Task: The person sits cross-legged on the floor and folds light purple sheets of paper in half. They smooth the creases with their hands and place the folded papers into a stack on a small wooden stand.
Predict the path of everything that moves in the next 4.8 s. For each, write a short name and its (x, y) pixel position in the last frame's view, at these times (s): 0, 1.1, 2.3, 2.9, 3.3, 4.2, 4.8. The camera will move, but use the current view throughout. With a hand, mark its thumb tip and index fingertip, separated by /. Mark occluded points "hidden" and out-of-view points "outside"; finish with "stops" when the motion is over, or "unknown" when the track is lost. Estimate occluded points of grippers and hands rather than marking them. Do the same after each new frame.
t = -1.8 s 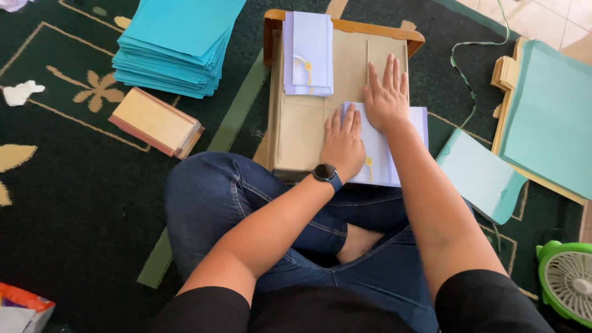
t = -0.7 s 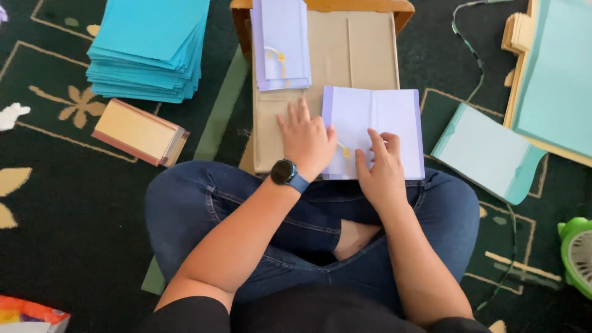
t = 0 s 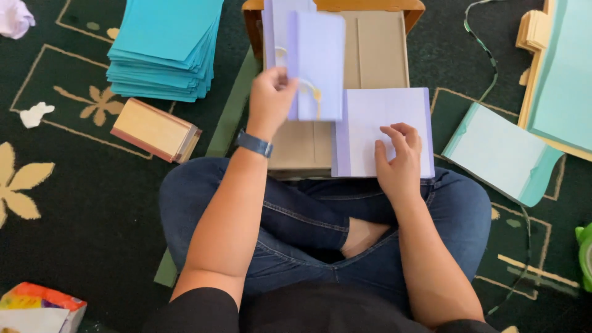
light purple paper sheet: (315, 66) (288, 37) hidden hidden hidden hidden hidden
stack of folded light purple papers: (277, 37) (279, 41) (406, 96) (392, 98) (402, 108) (405, 101) (397, 104)
left hand: (300, 81)/(295, 74) (288, 63)/(272, 44) (388, 104)/(377, 85) (376, 95)/(374, 76) (363, 86)/(349, 36) (364, 100)/(379, 69) (361, 100)/(359, 94)
right hand: (380, 143)/(383, 129) (300, 40)/(308, 43) (406, 113)/(465, 79) (392, 117)/(407, 97) (435, 120)/(434, 114) (423, 112)/(443, 73) (416, 115)/(425, 109)

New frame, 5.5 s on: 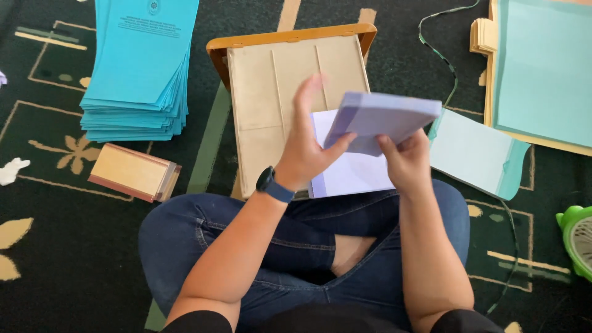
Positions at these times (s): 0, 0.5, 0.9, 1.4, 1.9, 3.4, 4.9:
stack of folded light purple papers: (381, 120) (362, 122) (357, 100) (259, 57) (256, 72) stops
light purple paper sheet: (354, 162) (354, 162) (354, 162) (354, 162) (354, 162) (353, 144) (357, 144)
left hand: (355, 131)/(315, 77) (346, 132)/(337, 129) (343, 118)/(332, 119) (234, 87)/(232, 78) (247, 94)/(227, 82) (361, 156)/(358, 139) (365, 138)/(361, 137)
right hand: (378, 137)/(389, 122) (359, 140)/(364, 126) (355, 134)/(358, 123) (274, 81)/(274, 72) (275, 88)/(287, 80) (390, 148)/(398, 140) (375, 154)/(369, 148)

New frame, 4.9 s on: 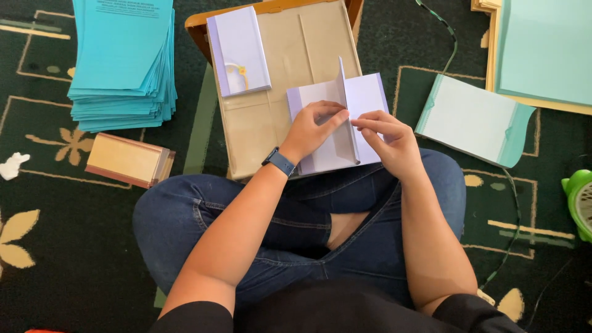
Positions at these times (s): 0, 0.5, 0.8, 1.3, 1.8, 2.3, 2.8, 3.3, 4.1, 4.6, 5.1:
light purple paper sheet: (342, 120) (341, 120) (336, 121) (338, 120) (320, 124) (319, 128) stops
left hand: (350, 113)/(348, 113) (327, 115)/(335, 116) (323, 114)/(327, 86) (327, 114)/(334, 102) (316, 127)/(320, 80) (323, 126)/(324, 98) (314, 122)/(307, 94) (313, 121)/(307, 94) (312, 120)/(306, 93) (308, 120)/(304, 93) (307, 118)/(283, 88)
right hand: (361, 129)/(354, 124) (351, 133)/(344, 127) (345, 136)/(342, 133) (374, 116)/(373, 105) (351, 149)/(347, 126) (342, 130)/(327, 104) (329, 136)/(331, 107) (324, 128)/(328, 99) (322, 89)/(336, 63) (325, 62)/(349, 33) (339, 122)/(356, 95)

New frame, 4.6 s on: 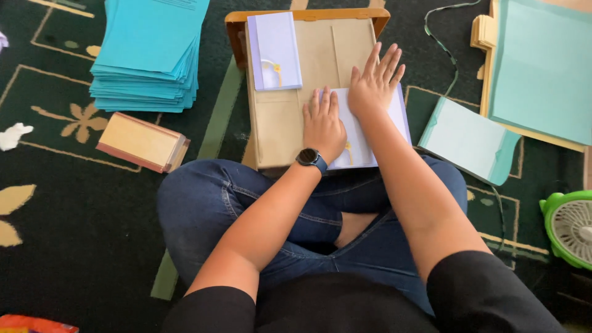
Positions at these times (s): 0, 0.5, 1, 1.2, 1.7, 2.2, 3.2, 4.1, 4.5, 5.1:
light purple paper sheet: (342, 128) (344, 127) (346, 124) (355, 112) (308, 32) (280, 47) (275, 49) stops
light purple paper sheet: hidden hidden hidden hidden (358, 124) (358, 124) (358, 124) (366, 123) (377, 117) (378, 118)
left hand: (335, 118)/(334, 93) (334, 116)/(318, 86) (342, 115)/(334, 110) (343, 100)/(336, 96) (259, 47)/(243, 28) (278, 88)/(257, 66) (268, 87)/(260, 74) (374, 140)/(373, 131) (387, 118)/(379, 123) (376, 123)/(374, 121)
right hand: (357, 68)/(381, 45) (364, 122)/(380, 100) (361, 125)/(372, 120) (367, 123)/(375, 113) (333, 66)/(333, 60) (305, 64)/(305, 58) (292, 92)/(298, 70) (412, 127)/(412, 123) (415, 132)/(389, 125) (446, 137)/(440, 108)

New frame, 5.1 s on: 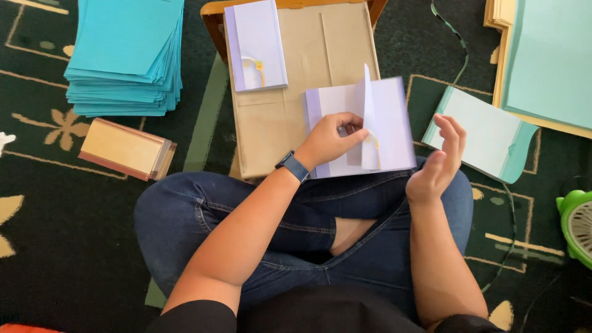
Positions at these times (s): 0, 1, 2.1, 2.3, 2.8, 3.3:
light purple paper sheet: (368, 125) (335, 133) (333, 133) stops
left hand: (366, 132)/(365, 128) (342, 126)/(340, 101) (329, 125)/(321, 94) stops
right hand: (442, 155)/(438, 117) (368, 151)/(357, 140) (341, 131)/(348, 101) (340, 128)/(348, 99) (333, 103)/(344, 76) (330, 62)/(350, 30)

